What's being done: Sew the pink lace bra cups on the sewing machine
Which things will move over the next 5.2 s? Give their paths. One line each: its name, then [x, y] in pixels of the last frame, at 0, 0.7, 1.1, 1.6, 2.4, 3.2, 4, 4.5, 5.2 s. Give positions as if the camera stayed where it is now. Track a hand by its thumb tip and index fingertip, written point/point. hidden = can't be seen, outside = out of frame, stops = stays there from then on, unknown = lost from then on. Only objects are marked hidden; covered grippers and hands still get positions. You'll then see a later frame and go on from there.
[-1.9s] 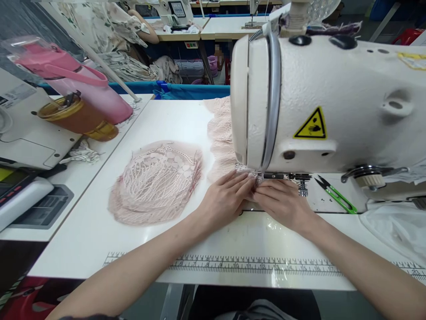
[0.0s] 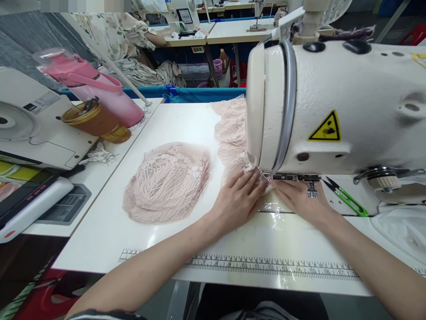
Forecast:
left hand: [260, 197]/[267, 184] [254, 196]/[261, 191] [250, 194]/[262, 190] [258, 197]/[269, 188] [256, 198]/[265, 186] [258, 196]/[264, 183] [258, 194]/[266, 181] [256, 195]/[262, 186] [252, 192]/[259, 182]
right hand: [278, 186]/[271, 185] [273, 189]/[265, 192] [268, 196]/[267, 197] [272, 194]/[265, 200] [268, 195]/[264, 203] [275, 190]/[268, 196] [276, 187]/[269, 189] [271, 197]/[264, 192] [269, 194]/[264, 184]

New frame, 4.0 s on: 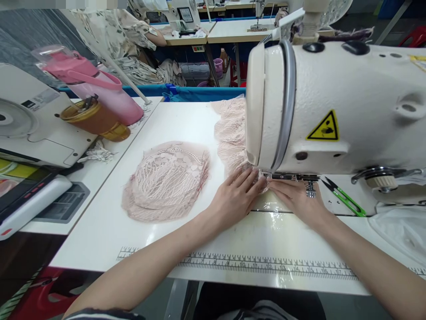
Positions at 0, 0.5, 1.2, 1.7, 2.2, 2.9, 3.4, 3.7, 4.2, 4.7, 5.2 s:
pink lace bra cup: [167, 181] [167, 181] [167, 181] [167, 181] [167, 181] [167, 181] [167, 181] [171, 178] [260, 219] [247, 213] [238, 200]
left hand: [256, 194]/[265, 181] [254, 194]/[261, 186] [251, 192]/[258, 182] [257, 195]/[260, 182] [259, 195]/[262, 182] [257, 189]/[256, 177] [220, 163]/[230, 147] [182, 181]/[187, 182] [270, 240]/[273, 232] [265, 211]/[269, 190] [261, 202]/[267, 184]
right hand: [274, 187]/[268, 188] [270, 197]/[262, 192] [268, 194]/[263, 184] [267, 196]/[264, 181] [268, 195]/[264, 182] [276, 183]/[272, 181] [279, 186]/[277, 183] [277, 188]/[276, 181] [283, 184]/[275, 179] [287, 191]/[271, 196] [284, 189]/[267, 186]

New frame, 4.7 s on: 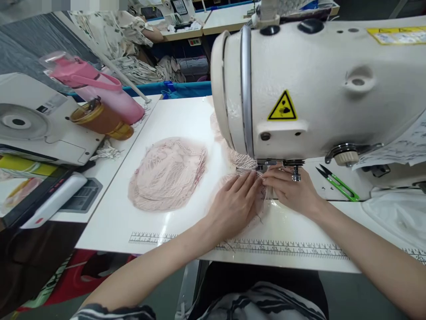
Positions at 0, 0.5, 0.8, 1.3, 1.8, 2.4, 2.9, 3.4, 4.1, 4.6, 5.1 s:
pink lace bra cup: [241, 201] [233, 189] [233, 187] [232, 185] [233, 185] [234, 188] [241, 176] [241, 175] [236, 175] [236, 174] [233, 173]
left hand: [257, 198]/[261, 179] [254, 190]/[261, 173] [253, 189]/[261, 172] [253, 188]/[260, 172] [254, 188]/[263, 174] [220, 220]/[228, 218] [240, 183]/[244, 190] [244, 183]/[246, 189] [249, 189]/[261, 176] [241, 185]/[259, 175] [246, 185]/[257, 172]
right hand: [279, 179]/[264, 185] [276, 177]/[261, 175] [278, 176]/[261, 173] [278, 175]/[262, 174] [277, 177]/[263, 175] [274, 189]/[258, 189] [269, 188]/[263, 189] unknown

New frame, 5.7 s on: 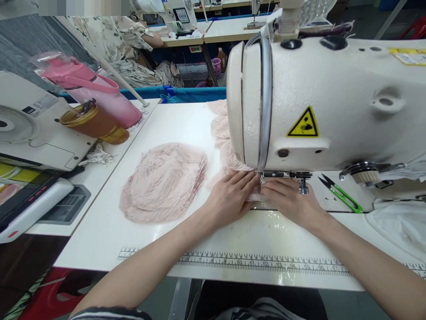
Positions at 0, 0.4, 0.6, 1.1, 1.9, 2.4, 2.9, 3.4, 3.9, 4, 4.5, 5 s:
left hand: [256, 197]/[259, 180] [258, 196]/[259, 180] [259, 195]/[260, 179] [249, 194]/[260, 186] [249, 192]/[256, 180] [251, 195]/[256, 179] [253, 194]/[258, 180] [253, 192]/[259, 183] [250, 190]/[256, 189] [250, 189]/[255, 188] [242, 192]/[243, 200] [254, 204]/[257, 191]
right hand: [272, 189]/[265, 193] [275, 188]/[268, 188] [274, 186]/[268, 187] [269, 189]/[260, 192] [267, 190]/[258, 192] [272, 187]/[263, 189] [273, 184]/[267, 184] [273, 183]/[268, 183] [273, 186]/[263, 189] [272, 186]/[263, 190] [265, 197]/[260, 200] [262, 208]/[255, 212]

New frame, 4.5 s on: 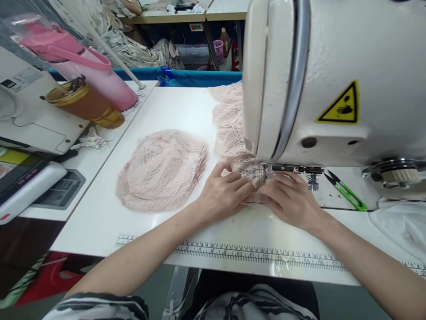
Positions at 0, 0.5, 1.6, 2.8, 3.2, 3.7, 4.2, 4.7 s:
pink lace bra cup: [243, 173] [240, 172] [243, 177] [241, 172] [241, 170] [240, 167] [239, 165] [236, 165]
left hand: [245, 185]/[245, 193] [256, 198]/[259, 185] [254, 197]/[266, 177] [255, 195]/[267, 175] [258, 195]/[268, 179] [252, 188]/[258, 183] [249, 181]/[254, 179] [250, 182]/[257, 174]
right hand: [268, 191]/[263, 194] [264, 201]/[257, 206] [260, 203]/[257, 208] [280, 188]/[270, 194] [280, 185]/[271, 188] [273, 189]/[264, 193] [273, 184]/[262, 189] [278, 180]/[266, 183]

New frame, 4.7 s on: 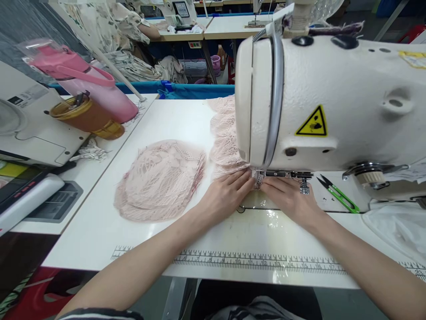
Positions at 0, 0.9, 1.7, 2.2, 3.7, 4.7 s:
pink lace bra cup: [234, 172] [233, 171] [235, 168] [235, 168] [238, 165] [238, 165]
left hand: [247, 188]/[254, 180] [253, 191]/[260, 179] [254, 191]/[259, 179] [254, 190]/[258, 176] [182, 181]/[183, 185] [108, 158]/[116, 160]
right hand: [274, 186]/[263, 189] [273, 181]/[261, 180] [266, 189]/[264, 183] [264, 189]/[261, 177] [273, 183]/[272, 180] [274, 181]/[272, 181]

